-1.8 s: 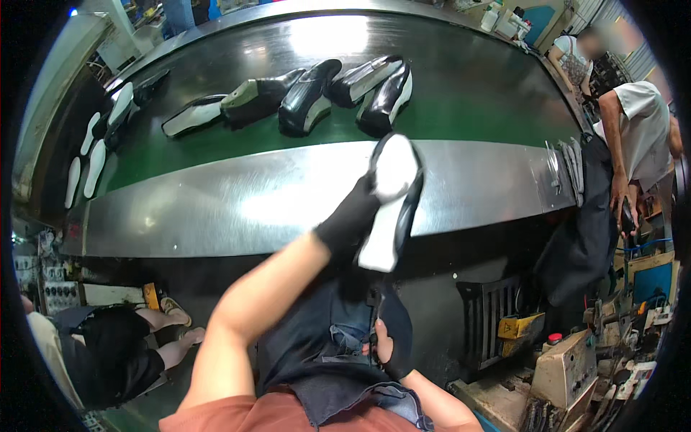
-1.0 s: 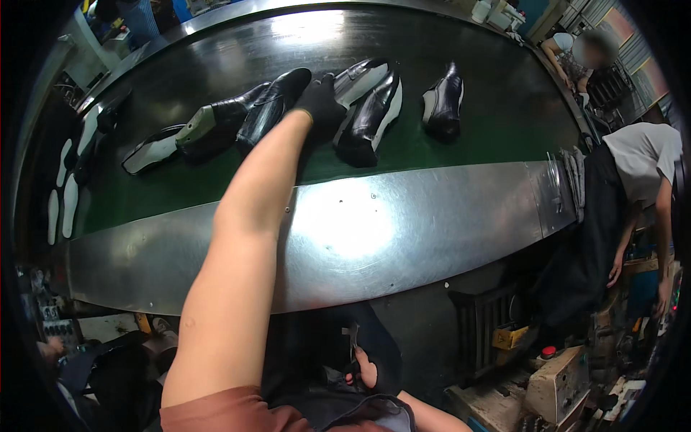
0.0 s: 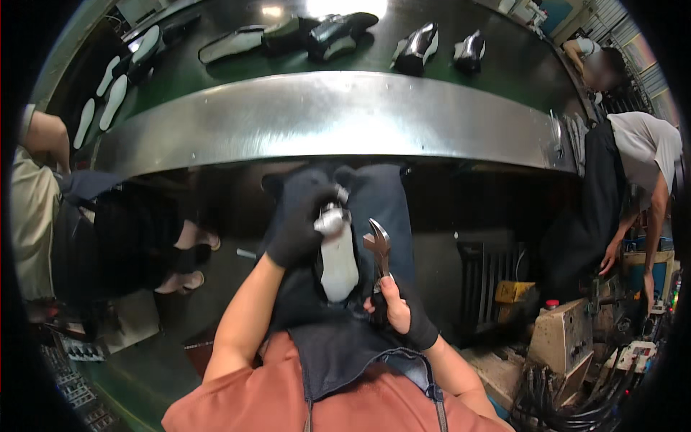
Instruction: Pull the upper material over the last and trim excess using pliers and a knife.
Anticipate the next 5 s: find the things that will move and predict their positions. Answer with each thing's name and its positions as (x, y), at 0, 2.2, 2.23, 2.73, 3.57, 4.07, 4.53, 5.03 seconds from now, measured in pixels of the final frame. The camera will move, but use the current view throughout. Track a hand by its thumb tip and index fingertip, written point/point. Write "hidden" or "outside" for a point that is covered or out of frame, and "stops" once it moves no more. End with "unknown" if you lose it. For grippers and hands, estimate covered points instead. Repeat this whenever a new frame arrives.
metal lasting pliers: (379, 259) (395, 241) (385, 239) (383, 285) (370, 287) (404, 271) (365, 271) (383, 264)
black shoe on last: (337, 248) (354, 239) (354, 240) (352, 233) (358, 238) (349, 242) (362, 238) (358, 227)
left hand: (334, 216)/(338, 199) (360, 235)/(344, 205) (358, 237)/(342, 206) (342, 264)/(333, 247) (353, 287)/(324, 244) (350, 241)/(332, 208) (355, 284)/(329, 246) (351, 253)/(328, 233)
right hand: (385, 276)/(367, 293) (404, 261)/(414, 257) (395, 262)/(404, 256) (392, 296)/(395, 305) (375, 301)/(380, 297) (407, 289)/(402, 303) (379, 282)/(396, 273) (402, 269)/(413, 267)

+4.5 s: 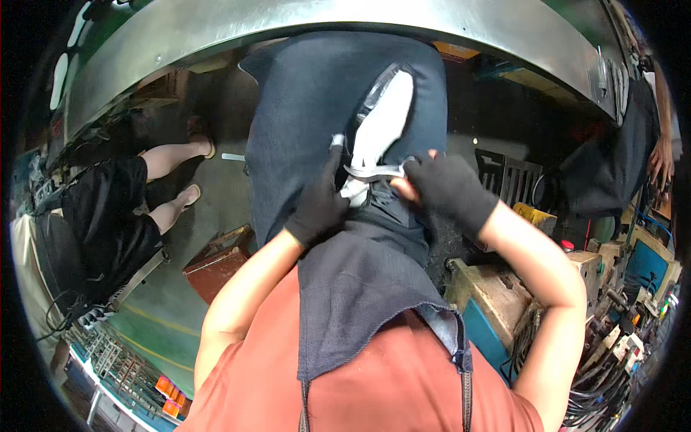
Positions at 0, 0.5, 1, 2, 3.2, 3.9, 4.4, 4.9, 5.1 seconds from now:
metal lasting pliers: (380, 172) (404, 165) (384, 163) (397, 147) (405, 122) (400, 149) (411, 124) (426, 192) (432, 168)
black shoe on last: (378, 130) (371, 116) (357, 119) (368, 126) outside stops
black shoe on last: hidden hidden hidden hidden outside outside outside (345, 149) (367, 148)
left hand: (367, 187)/(335, 138) (363, 148)/(333, 122) (344, 128)/(350, 124) (382, 158)/(351, 99) outside outside outside (374, 114)/(380, 65) (417, 107)/(420, 82)
right hand: (398, 187)/(420, 178) (429, 174)/(441, 172) (396, 183)/(411, 179) (413, 166)/(430, 170) (407, 112)/(396, 132) (406, 145)/(387, 173) (416, 115)/(402, 150) (442, 160)/(412, 174) (441, 178)/(407, 189)

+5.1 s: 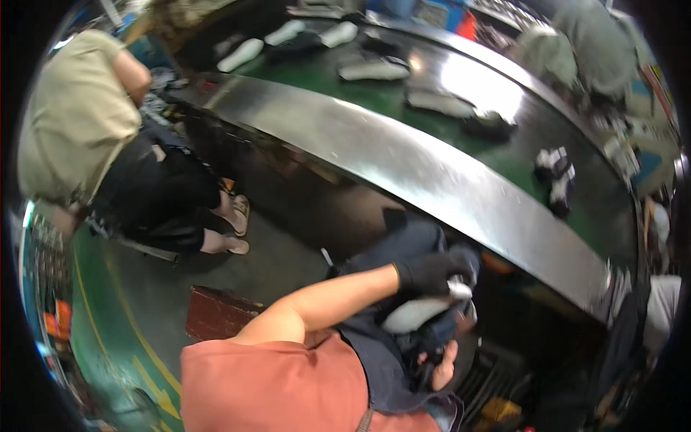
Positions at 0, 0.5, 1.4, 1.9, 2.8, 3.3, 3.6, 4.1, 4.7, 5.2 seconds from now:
metal lasting pliers: (451, 337) (426, 307) (429, 317) (430, 322) (440, 315) (431, 327) (426, 328) (404, 338) (444, 339) (427, 328)
black shoe on last: (423, 309) (420, 297) (395, 341) (412, 298) (428, 295) (418, 297) (423, 294) (424, 294) (430, 302) (435, 292)
left hand: (463, 296)/(471, 282) (440, 247)/(455, 268) (405, 363)/(410, 330) (405, 294)/(409, 271) (427, 289)/(422, 262) (390, 315)/(391, 301) (401, 318)/(405, 304) (401, 336)/(399, 290) (406, 318)/(408, 292) (414, 320)/(408, 287)
right hand: (454, 345)/(428, 346) (430, 312)/(407, 328) (373, 406)/(387, 391) (431, 329)/(422, 341) (452, 320)/(452, 337) (431, 340)/(427, 349) (429, 345)/(429, 355) (410, 359)/(420, 354) (445, 355)/(441, 360) (433, 339)/(444, 337)

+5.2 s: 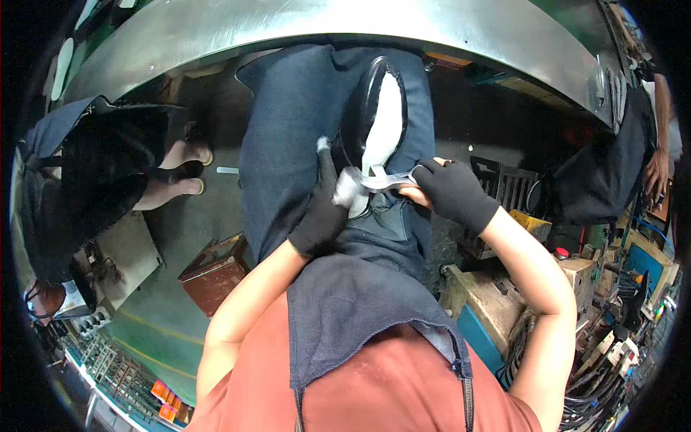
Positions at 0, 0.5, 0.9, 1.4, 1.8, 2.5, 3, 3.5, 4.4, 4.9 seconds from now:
metal lasting pliers: (389, 180) (328, 259) (397, 170) (423, 168) (383, 162) (424, 188) (412, 163) (396, 142) (383, 142) (408, 170)
black shoe on last: (375, 127) (361, 124) (369, 131) (368, 135) (370, 136) (364, 143) (376, 29) outside stops
black shoe on last: hidden hidden hidden hidden hidden hidden outside outside outside (276, 86)
left hand: (365, 178)/(332, 138) (355, 143)/(342, 113) (352, 153)/(356, 137) (365, 144)/(340, 108) (378, 191)/(357, 123) (379, 192)/(341, 115) (418, 4)/(417, 8) outside outside (210, 86)/(208, 53)
right hand: (403, 195)/(419, 182) (371, 249)/(391, 226) (412, 179)/(407, 194) (439, 188)/(459, 180) (394, 196)/(419, 188) (434, 198)/(417, 226) (423, 170)/(393, 191) (407, 140)/(384, 151) (394, 144)/(372, 155) (417, 178)/(388, 200)

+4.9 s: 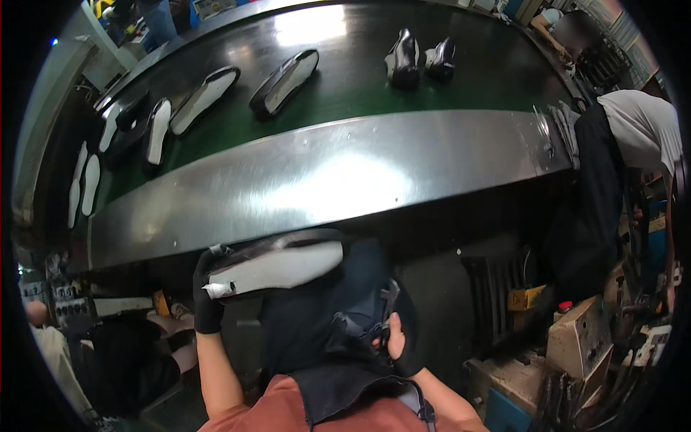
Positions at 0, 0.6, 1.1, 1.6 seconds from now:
metal lasting pliers: (388, 308) (351, 318) (337, 326) (376, 401)
black shoe on last: (275, 267) (331, 312) (320, 322) (336, 374)
left hand: (230, 274)/(223, 243) (313, 258)/(335, 261) (288, 289)/(329, 291) (314, 356)/(342, 342)
right hand: (395, 313)/(377, 333) (362, 332)/(350, 339) (342, 350)/(346, 354) (378, 402)/(382, 387)

